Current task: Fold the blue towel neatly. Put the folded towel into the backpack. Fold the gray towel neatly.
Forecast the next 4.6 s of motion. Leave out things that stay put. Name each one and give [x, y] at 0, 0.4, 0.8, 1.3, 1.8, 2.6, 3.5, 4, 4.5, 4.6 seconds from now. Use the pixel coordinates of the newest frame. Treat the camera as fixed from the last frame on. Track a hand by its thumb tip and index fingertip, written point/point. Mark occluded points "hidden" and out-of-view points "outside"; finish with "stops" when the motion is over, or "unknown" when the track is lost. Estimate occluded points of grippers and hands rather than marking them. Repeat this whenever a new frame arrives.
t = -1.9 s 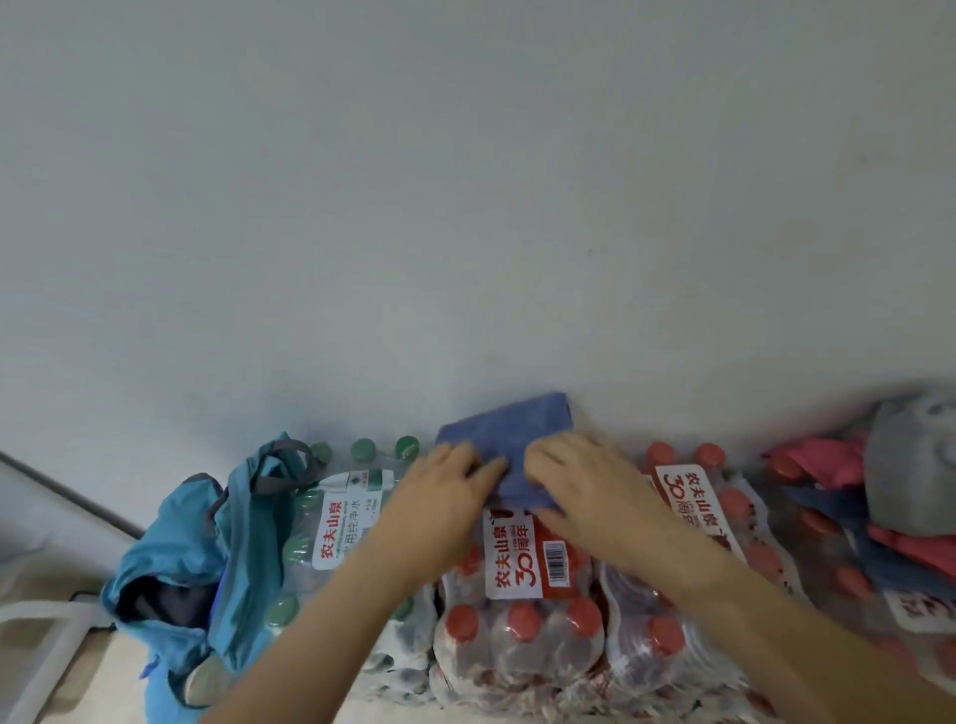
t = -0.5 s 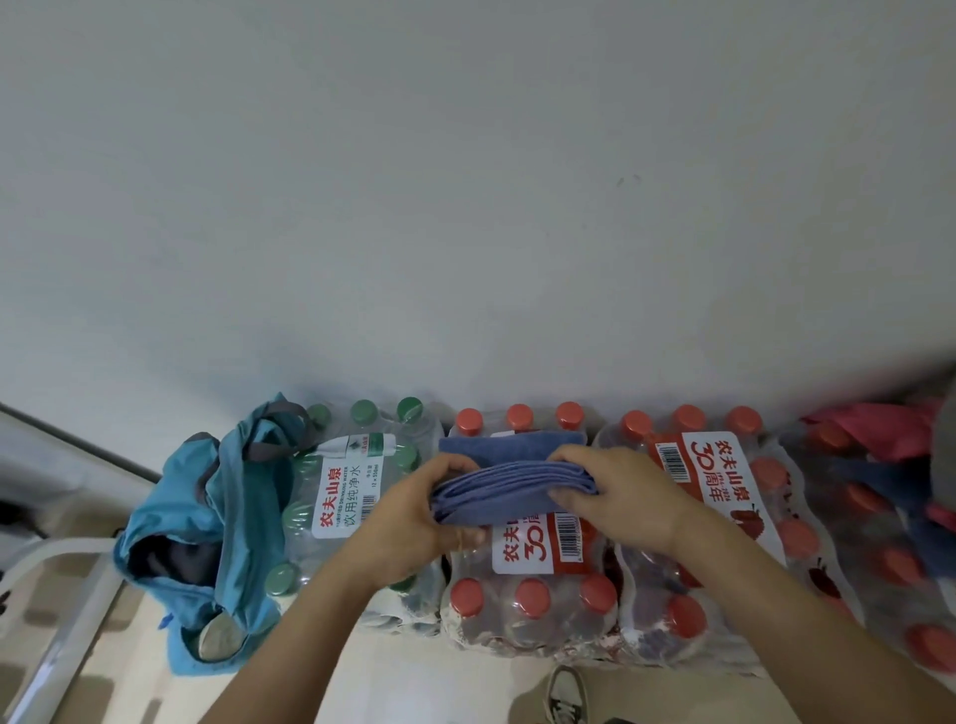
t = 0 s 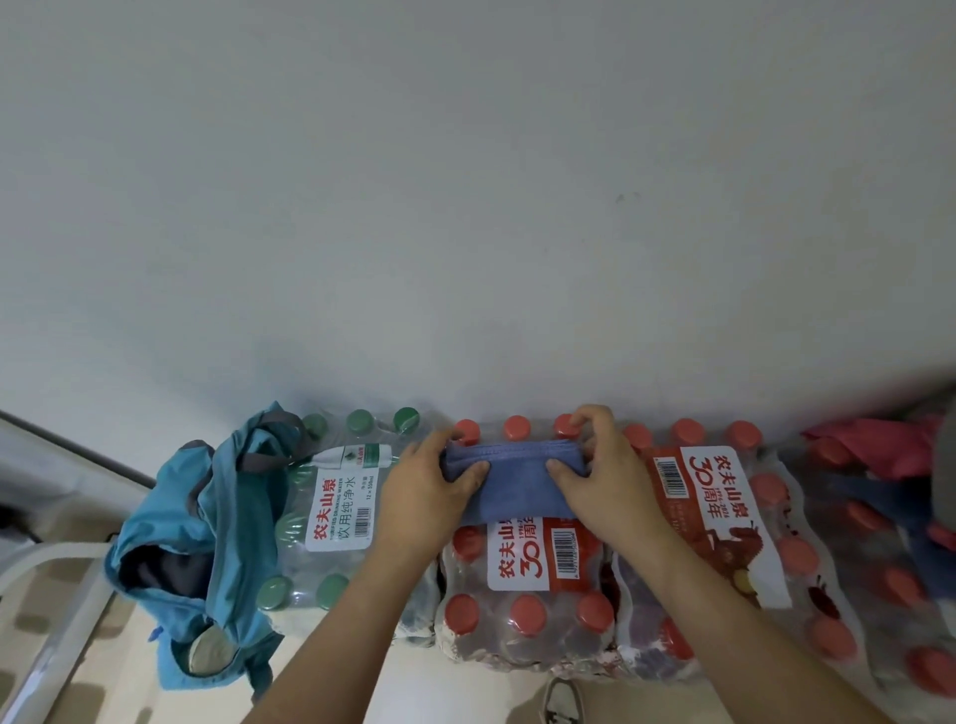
blue towel: [514, 481] [517, 480] [522, 465] [382, 462] [4, 651] [219, 529] [254, 540] [162, 585] stops
turquoise backpack: [202, 555] [202, 555] [202, 555] [202, 555] [202, 555] [200, 542] [201, 535] [85, 572] stops
left hand: [480, 458]/[465, 440] [490, 482]/[499, 469] [472, 495]/[480, 462] [404, 500]/[386, 469] outside [220, 537]/[219, 489] [256, 549]/[272, 491] [117, 529]/[133, 520] outside outside
right hand: [551, 457]/[564, 425] [548, 472]/[535, 444] [552, 492]/[533, 439] [366, 451]/[381, 408] outside [259, 501]/[268, 462] [284, 473]/[284, 443] [198, 515]/[188, 479] outside outside

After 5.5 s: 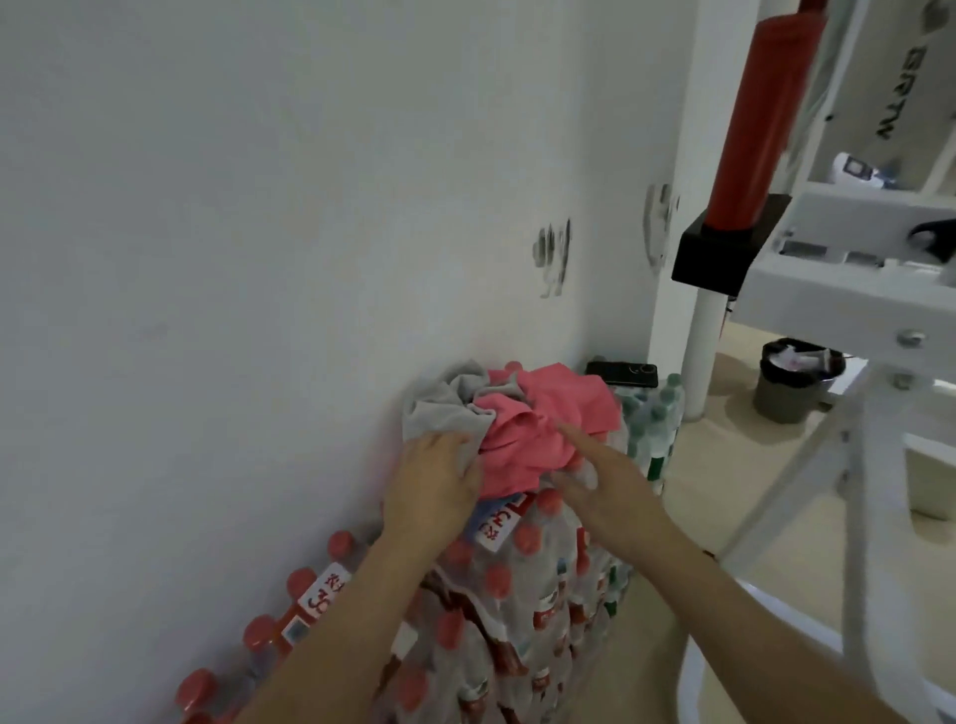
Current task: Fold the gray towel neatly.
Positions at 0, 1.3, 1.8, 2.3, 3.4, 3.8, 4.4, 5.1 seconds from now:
gray towel: [451, 412] [403, 425] [429, 419] [381, 449] outside outside outside outside
left hand: [476, 453]/[470, 444] [460, 413]/[455, 435] [409, 393]/[413, 387] [436, 399]/[437, 416] unknown
right hand: [547, 470]/[545, 414] [460, 408]/[441, 397] [425, 385]/[405, 375] [428, 399]/[436, 418] [252, 399]/[229, 441] [347, 503]/[341, 505] [277, 610]/[264, 603] outside

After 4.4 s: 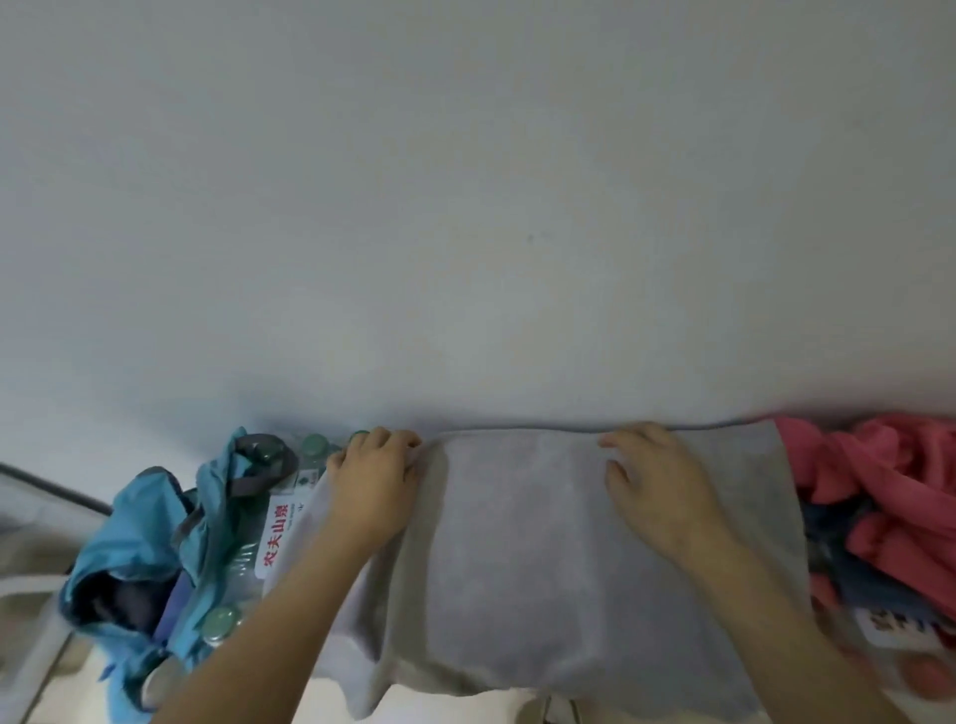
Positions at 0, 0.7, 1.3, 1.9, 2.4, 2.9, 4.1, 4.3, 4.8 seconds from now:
gray towel: [545, 567] [451, 558] [437, 543] [399, 529] [392, 536] [426, 550] [520, 575] stops
left hand: [410, 460]/[417, 438] [335, 491]/[332, 478] [259, 571]/[288, 496] [235, 548]/[243, 472] [217, 600]/[241, 576] [248, 660]/[290, 550] outside/[726, 675] [733, 663]/[696, 677] [727, 649]/[702, 670]
right hand: [618, 467]/[609, 448] [348, 476]/[331, 459] [331, 425]/[336, 429] [266, 459]/[293, 441] [240, 483]/[279, 431] [343, 566]/[366, 530] [790, 667]/[780, 662] [795, 650]/[784, 617] [766, 580]/[768, 552]

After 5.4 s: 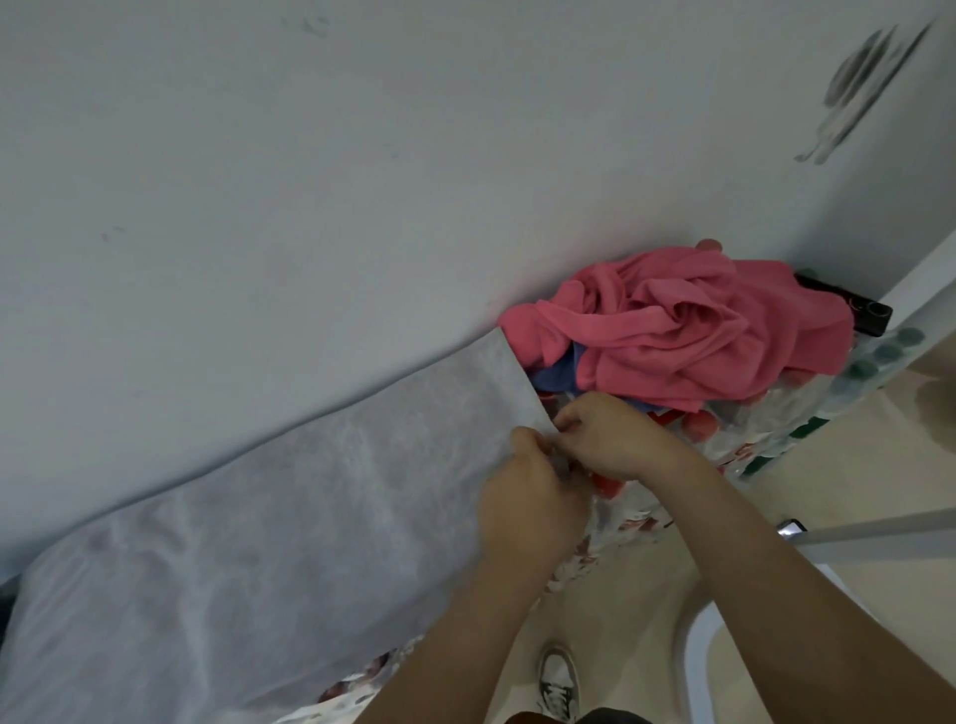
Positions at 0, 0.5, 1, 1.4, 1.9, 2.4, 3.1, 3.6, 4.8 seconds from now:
gray towel: [291, 545] [292, 541] [283, 552] [265, 571] [144, 639] [38, 708] [20, 706] [47, 698] outside
left hand: [580, 458]/[547, 448] [549, 446]/[550, 477] [534, 491]/[538, 450] [516, 513]/[543, 486] [310, 668]/[263, 550] outside/[1, 696] outside outside outside
right hand: [559, 438]/[578, 453] [514, 323]/[500, 321] [503, 342]/[476, 340] [489, 324]/[459, 334] [318, 376]/[272, 375] [52, 495]/[60, 507] [10, 550]/[35, 549] [22, 561]/[32, 555] outside

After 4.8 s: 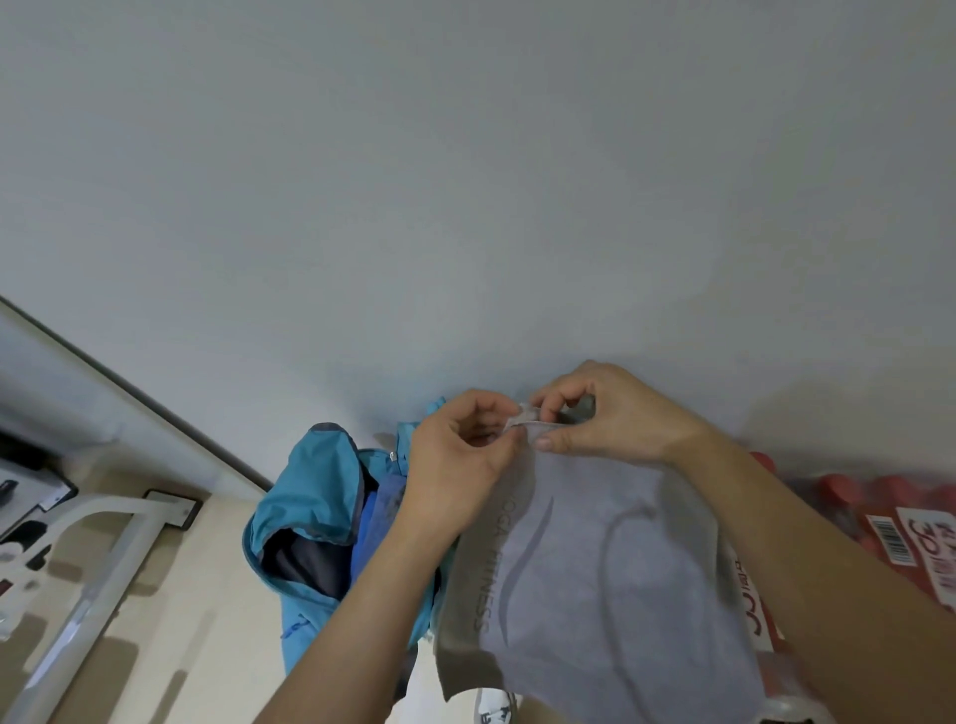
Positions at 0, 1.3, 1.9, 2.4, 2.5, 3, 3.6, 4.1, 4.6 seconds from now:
gray towel: [597, 575] [629, 589] outside outside [905, 679] [799, 603] [800, 603] [839, 610] [823, 622]
left hand: [520, 429]/[520, 412] [577, 506]/[572, 502] [715, 492]/[734, 513] [925, 436]/[941, 432] [802, 457]/[795, 475] [676, 427]/[673, 431] [651, 423]/[645, 428] [680, 611]/[680, 600] outside/[675, 708]
right hand: [530, 445]/[541, 434] [632, 386]/[632, 390] outside outside outside outside [937, 469]/[929, 488] outside outside

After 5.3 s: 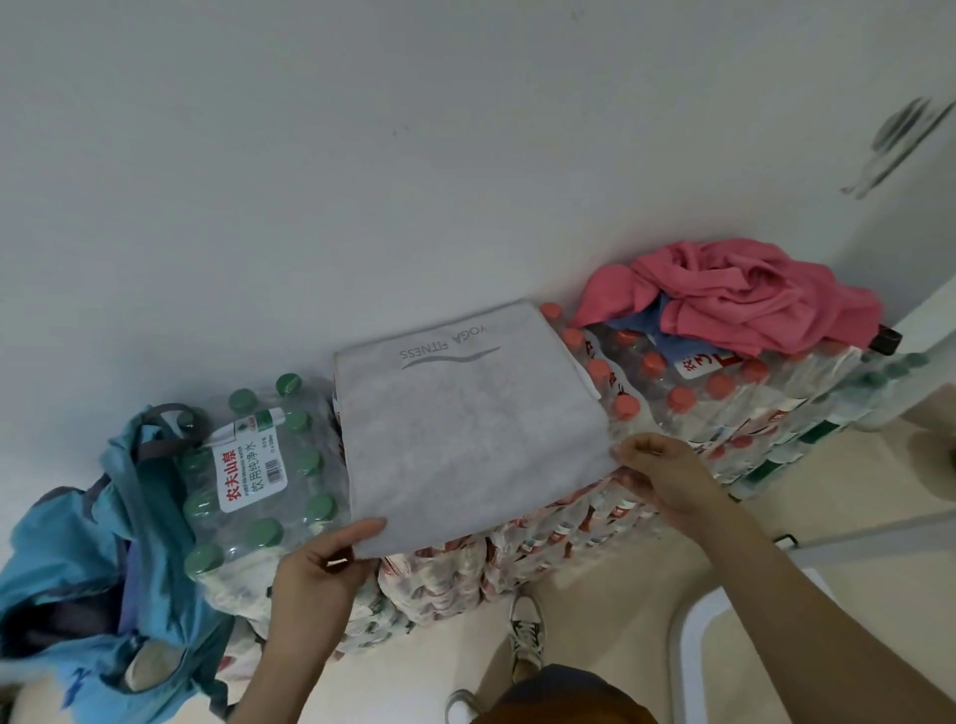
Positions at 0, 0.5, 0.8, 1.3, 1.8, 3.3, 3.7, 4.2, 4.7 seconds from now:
gray towel: [469, 427] [473, 414] [472, 415] [472, 411] [468, 398] [439, 319] [458, 392] [447, 398] [441, 401]
left hand: [374, 565]/[383, 523] [364, 521]/[380, 493] [365, 520]/[379, 500] [342, 463]/[358, 458] [333, 372]/[335, 381] [327, 336]/[328, 314] [338, 493]/[372, 467] [540, 385]/[535, 392] [571, 376]/[564, 389]
right hand: [612, 451]/[616, 457] [626, 475]/[609, 460] [628, 474]/[619, 467] [611, 398]/[598, 388] [534, 321]/[534, 321] [534, 277]/[537, 267] [588, 394]/[571, 383] [583, 384]/[585, 373] [578, 390]/[575, 390]

